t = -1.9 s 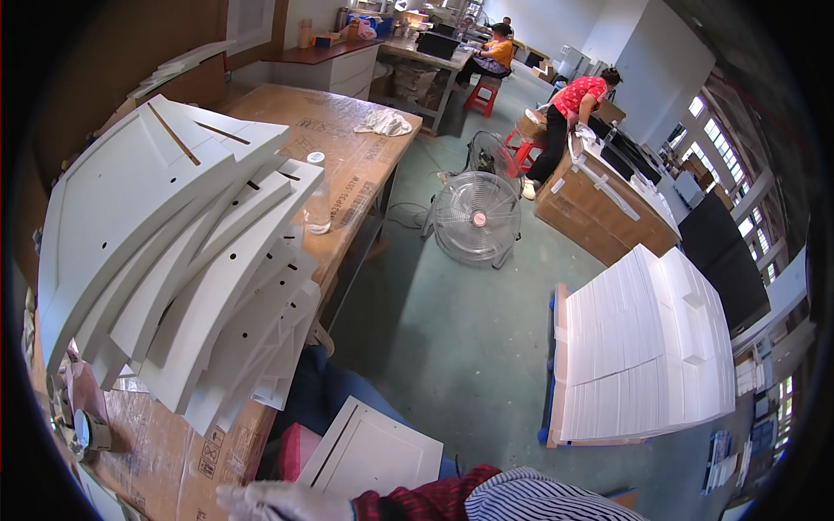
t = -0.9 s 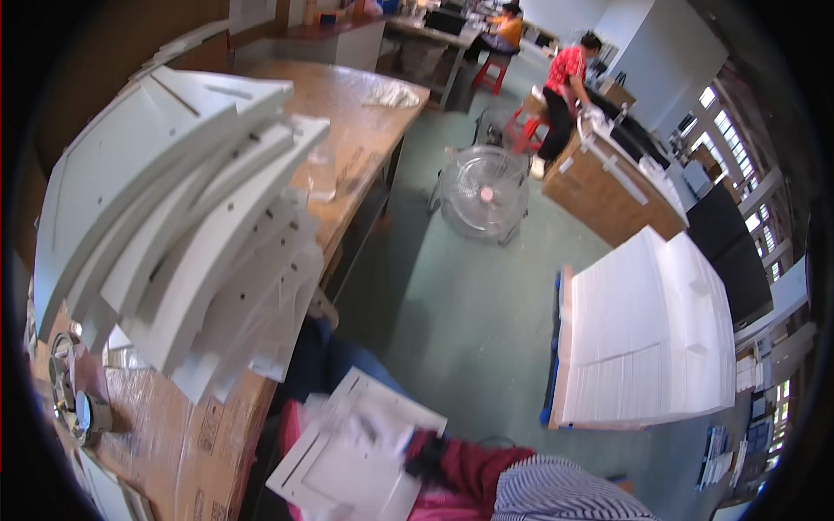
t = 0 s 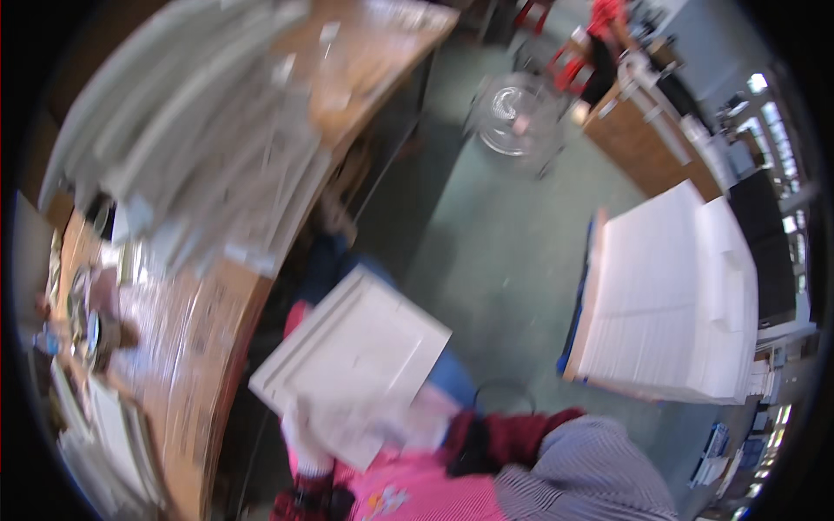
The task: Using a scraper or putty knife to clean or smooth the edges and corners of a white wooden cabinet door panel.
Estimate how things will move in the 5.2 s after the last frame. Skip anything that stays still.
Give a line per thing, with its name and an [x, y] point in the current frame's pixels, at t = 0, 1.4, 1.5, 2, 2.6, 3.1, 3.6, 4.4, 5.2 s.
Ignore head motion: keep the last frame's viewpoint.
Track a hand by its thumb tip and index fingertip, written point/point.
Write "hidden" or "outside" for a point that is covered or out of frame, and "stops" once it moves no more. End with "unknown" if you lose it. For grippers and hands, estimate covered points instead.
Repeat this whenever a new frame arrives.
white cabinet door panel with groove: [354, 359] [358, 362] [358, 361] [347, 360] [345, 370] [351, 355] [356, 364] [351, 388] [352, 392]
small black-handled scraper: hidden hidden hidden [394, 298] [360, 295] [407, 289] [454, 284] [408, 282] [389, 295]
left hand: [294, 407]/[298, 391] [299, 402]/[306, 386] [294, 400]/[303, 381] [299, 406]/[316, 391] [304, 422]/[308, 398] [302, 416]/[306, 393] [316, 432]/[318, 415] [294, 398]/[297, 386] [292, 391]/[292, 384]
right hand: [381, 408]/[361, 401] [354, 342]/[341, 336] [316, 371]/[301, 360] [388, 274]/[364, 279] [346, 272]/[326, 277] [310, 370]/[292, 386] [451, 254]/[428, 261] [418, 295]/[410, 278] [412, 299]/[392, 292]

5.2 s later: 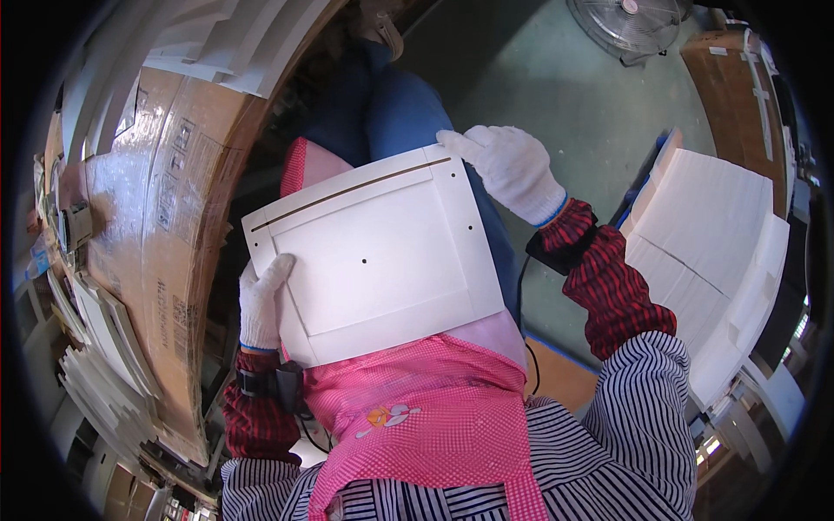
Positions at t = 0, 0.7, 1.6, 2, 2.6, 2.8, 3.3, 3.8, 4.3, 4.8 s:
white cabinet door panel with groove: [365, 260] [361, 244] [370, 209] [364, 206] [353, 201] [359, 202] [357, 201] [361, 204] [379, 178] [372, 188]
small black-handled scraper: [442, 139] [509, 254] [472, 182] [474, 189] [477, 114] [473, 134] [463, 145] [459, 116] hidden hidden
left hand: [286, 259]/[288, 245] [278, 257]/[285, 245] [318, 295]/[321, 271] [330, 295]/[338, 277] [336, 295]/[338, 269] [347, 296]/[349, 272] [354, 299]/[352, 274] [356, 300]/[354, 278] [374, 303]/[364, 267] [362, 290]/[358, 261]
right hand: [474, 152]/[447, 136] [519, 270]/[506, 250] [479, 196]/[474, 180] [483, 202]/[474, 186] [482, 132]/[473, 115] [485, 154]/[476, 132] [470, 170]/[461, 148] [478, 130]/[459, 112] [462, 308]/[446, 292] [451, 158]/[443, 142]

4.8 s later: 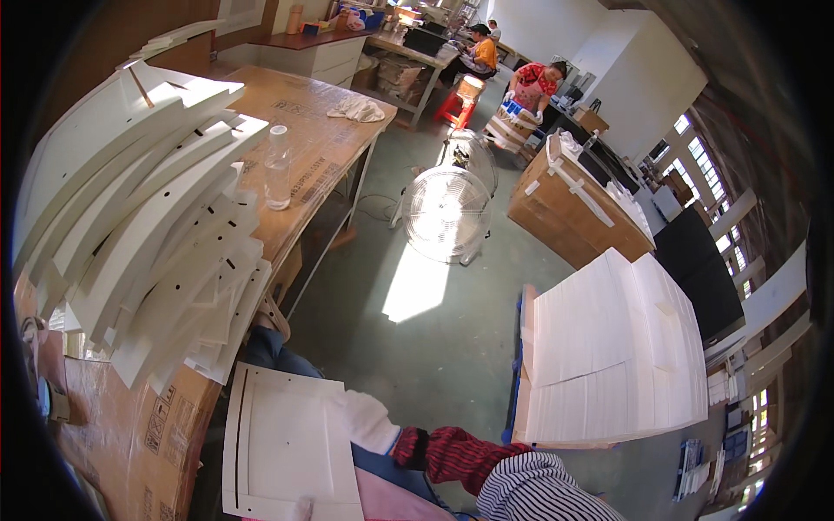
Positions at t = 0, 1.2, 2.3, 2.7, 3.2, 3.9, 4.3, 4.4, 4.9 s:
left hand: [307, 509]/[297, 489] [305, 499]/[286, 481] [285, 497]/[283, 478] [287, 499]/[292, 482] [293, 495]/[292, 478] [289, 497]/[292, 484] [297, 495]/[297, 485] [295, 494]/[291, 481] [297, 496]/[287, 479]
right hand: [337, 410]/[329, 401] [326, 414]/[316, 400] [289, 511]/[290, 498] unknown

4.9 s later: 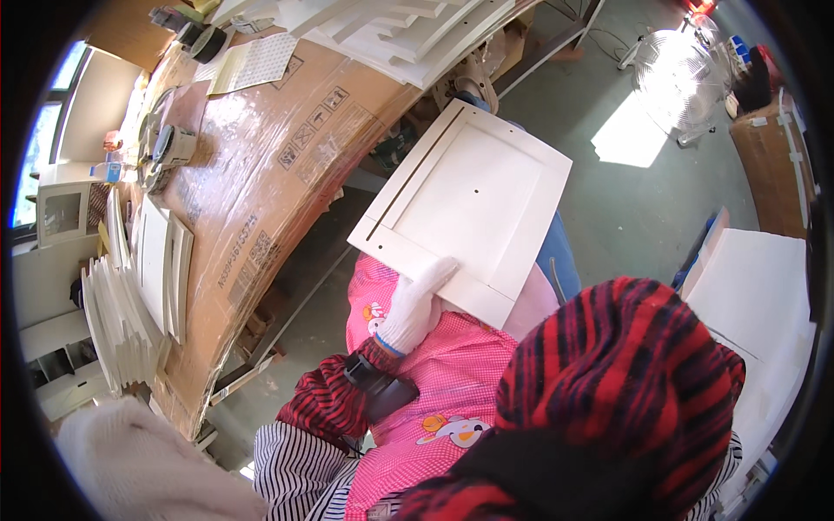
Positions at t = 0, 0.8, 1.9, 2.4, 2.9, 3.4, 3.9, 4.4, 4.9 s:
white cabinet door panel with groove: [473, 194] [490, 211] [476, 186] [475, 189] [481, 186] [507, 206] [505, 194] [566, 193] [522, 244]
small black-handled scraper: hidden hidden hidden hidden [605, 179] [655, 153] [653, 235] [654, 222] [647, 236]
left hand: [446, 259]/[443, 238] [456, 276]/[458, 254] [438, 266]/[443, 247] [438, 263]/[449, 247] [438, 269]/[443, 241] [444, 302]/[452, 258] [456, 289]/[460, 252] [460, 254]/[470, 216] [446, 322]/[443, 239]
right hand: [334, 353]/[316, 310] [337, 504]/[306, 476] [515, 274]/[504, 259] [510, 270]/[490, 250] [606, 166]/[604, 168] [662, 143]/[652, 178] [680, 208]/[659, 230] [674, 197]/[658, 208] [685, 202]/[658, 233]

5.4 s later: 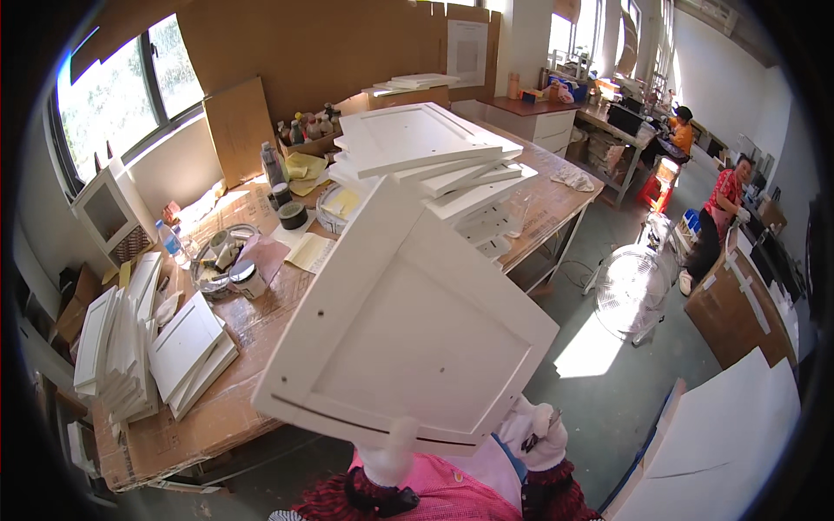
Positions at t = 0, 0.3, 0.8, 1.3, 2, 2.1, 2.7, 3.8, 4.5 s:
white cabinet door panel with groove: [424, 332] [457, 419] [382, 194] [421, 113] [424, 120] [417, 124] [417, 124] hidden hidden
small black-handled scraper: [538, 434] [546, 428] [589, 317] [484, 400] [485, 415] [487, 414] [494, 409] [382, 336] [381, 321]
white cabinet door panel: [184, 341] [184, 341] [184, 341] [184, 341] [184, 341] [184, 341] [186, 340] [332, 360] [331, 352]
left hand: [404, 423]/[383, 400] [363, 468]/[357, 439] [270, 267]/[294, 251] [420, 116]/[434, 124] [398, 144]/[386, 141] [377, 159]/[368, 156] [211, 380]/[181, 354] [283, 367]/[271, 346] [282, 363]/[269, 349]
right hand: [565, 417]/[541, 433] [553, 395]/[536, 414] [600, 295]/[589, 302] [486, 379]/[478, 388] [484, 396]/[472, 395] [484, 395]/[474, 396] [493, 389]/[490, 400] [389, 359]/[376, 340] [385, 343]/[376, 327]

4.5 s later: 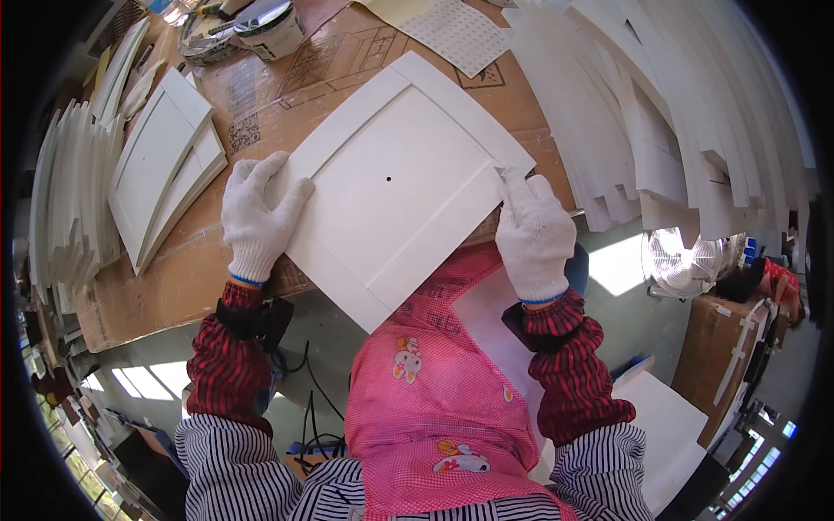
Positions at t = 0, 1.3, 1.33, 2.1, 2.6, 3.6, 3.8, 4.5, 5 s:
small black-handled scraper: [503, 176] [476, 183] [483, 176] [475, 187] [475, 185] [441, 232] [453, 226] [510, 162] [438, 204]
right hand: [495, 216]/[490, 181] [484, 210]/[474, 180] [487, 204]/[479, 175] [489, 205]/[479, 180] [490, 204]/[482, 180] [463, 245]/[453, 215] [462, 249]/[454, 218] [498, 188]/[498, 160] [472, 204]/[463, 171]

